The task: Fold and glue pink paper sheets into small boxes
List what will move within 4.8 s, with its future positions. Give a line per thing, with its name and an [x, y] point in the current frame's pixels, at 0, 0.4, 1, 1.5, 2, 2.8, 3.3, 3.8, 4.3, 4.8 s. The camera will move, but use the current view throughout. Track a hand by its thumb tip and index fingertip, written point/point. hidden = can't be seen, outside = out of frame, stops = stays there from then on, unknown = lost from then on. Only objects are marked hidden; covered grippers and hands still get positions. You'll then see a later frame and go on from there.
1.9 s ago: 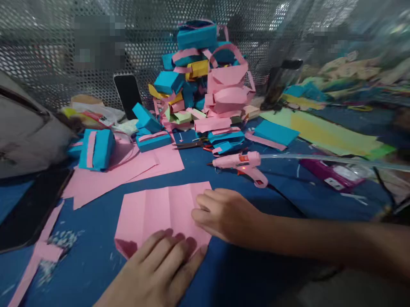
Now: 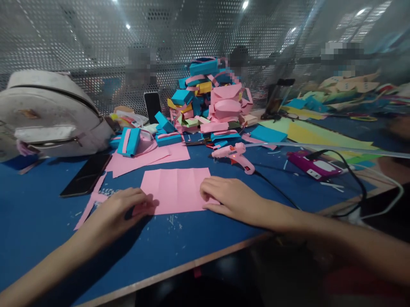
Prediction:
creased pink paper sheet: [177, 191] [175, 192] [175, 198] [174, 194] [190, 217] [173, 200] [161, 223] [159, 232] [166, 241] [176, 225]
left hand: [151, 209]/[155, 208] [145, 215]/[156, 216] [140, 240]/[163, 223] [158, 233]/[185, 220] [166, 239]/[165, 189] [130, 179]/[128, 165] [107, 180]/[113, 184] [128, 172]/[120, 174] [144, 178]/[142, 186] [133, 202]/[137, 172]
right hand: [204, 204]/[207, 201] [209, 210]/[204, 211] [213, 218]/[204, 221] [195, 182]/[186, 167] [196, 214]/[184, 192] [202, 213]/[203, 205] [211, 183]/[201, 173] [218, 191]/[205, 161] [186, 203]/[181, 194] [204, 187]/[205, 182]

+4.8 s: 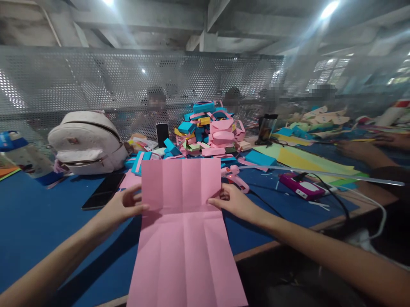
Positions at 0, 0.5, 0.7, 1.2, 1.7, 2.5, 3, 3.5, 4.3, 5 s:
creased pink paper sheet: [184, 230] [188, 233] [188, 234] [186, 234] [184, 237] [178, 240] [184, 235] [176, 216] [181, 207] [180, 206]
left hand: [154, 207]/[156, 186] [164, 222]/[163, 208] [161, 219]/[156, 220] [163, 217]/[159, 217] [159, 216]/[155, 211] [151, 222]/[164, 212] [148, 201]/[158, 196] [144, 192]/[151, 186] [129, 195]/[124, 178] [153, 192]/[145, 177]
right hand: [207, 200]/[207, 197] [205, 209]/[199, 196] [205, 209]/[203, 203] [203, 209]/[205, 208] [204, 209]/[202, 208] [205, 208]/[193, 207] [205, 195]/[201, 195] [217, 171]/[214, 169] [206, 179]/[204, 171] [204, 180]/[202, 169]

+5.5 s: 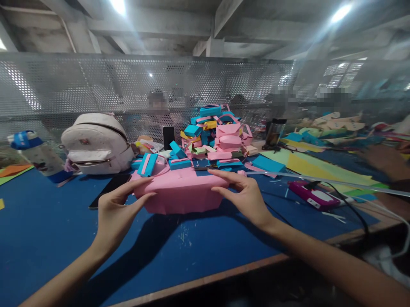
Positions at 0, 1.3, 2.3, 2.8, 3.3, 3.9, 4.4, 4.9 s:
creased pink paper sheet: [183, 191] [186, 194] [181, 198] [191, 205] [193, 210] [190, 210] [169, 210] [177, 216]
left hand: [155, 193]/[150, 178] [161, 192]/[166, 182] [168, 193]/[171, 185] [174, 187]/[176, 186] [154, 191]/[159, 192] [165, 185]/[169, 187] [135, 195]/[141, 195] [138, 185]/[142, 182]
right hand: [212, 188]/[209, 171] [211, 184]/[208, 177] [189, 186]/[178, 183] [185, 185]/[180, 186] [195, 184]/[190, 188] [184, 186]/[179, 188] [215, 184]/[213, 189] [223, 172]/[220, 179]

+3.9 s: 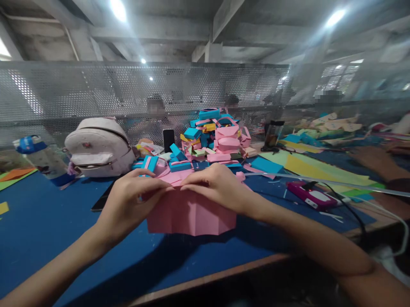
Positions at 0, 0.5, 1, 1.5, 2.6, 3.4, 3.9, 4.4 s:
creased pink paper sheet: [190, 210] [170, 210] [177, 215] hidden [202, 245] [183, 224] [173, 205] [174, 186]
left hand: [165, 185]/[170, 188] [137, 196]/[142, 196] [140, 186]/[144, 184] unknown
right hand: [183, 187]/[179, 189] [213, 185]/[211, 190] [221, 174]/[218, 180] [207, 215]/[194, 204] [216, 232]/[202, 226] [214, 264]/[198, 246] [209, 212]/[201, 208] [207, 192]/[208, 172]

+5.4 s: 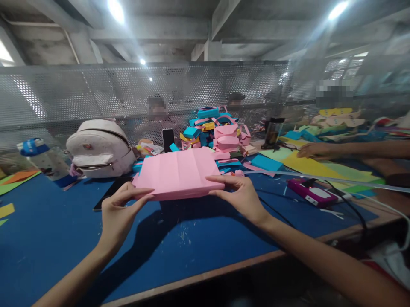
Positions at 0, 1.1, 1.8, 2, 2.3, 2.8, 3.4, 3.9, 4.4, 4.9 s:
creased pink paper sheet: [178, 174] [171, 201] [179, 190] [185, 213] [185, 216] [185, 214] [169, 234] [178, 242] [180, 249] [179, 237]
left hand: [153, 194]/[151, 188] [147, 190]/[143, 191] [129, 220]/[145, 210] [145, 237]/[155, 220] [153, 225]/[155, 198] [153, 213]/[150, 184] [144, 203]/[134, 222] [166, 205]/[171, 192] [166, 218]/[170, 223] [189, 295]/[199, 243]
right hand: [209, 191]/[206, 176] [208, 199]/[204, 201] [234, 199]/[220, 200] unknown

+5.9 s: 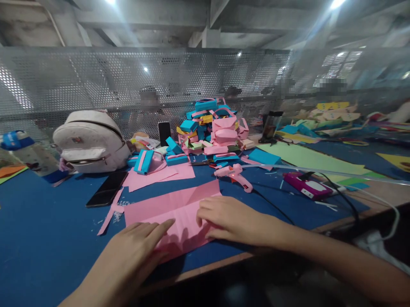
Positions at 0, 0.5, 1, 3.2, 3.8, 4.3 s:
creased pink paper sheet: [177, 220] [164, 236] [170, 189] [167, 194] [169, 185] [165, 182]
left hand: [158, 247]/[174, 224] [169, 198]/[171, 193] [150, 176]/[147, 170] unknown
right hand: [205, 234]/[205, 227] [203, 218]/[204, 229] [193, 174]/[204, 146] [183, 165]/[176, 150] [167, 206]/[161, 203] [162, 202]/[168, 205]

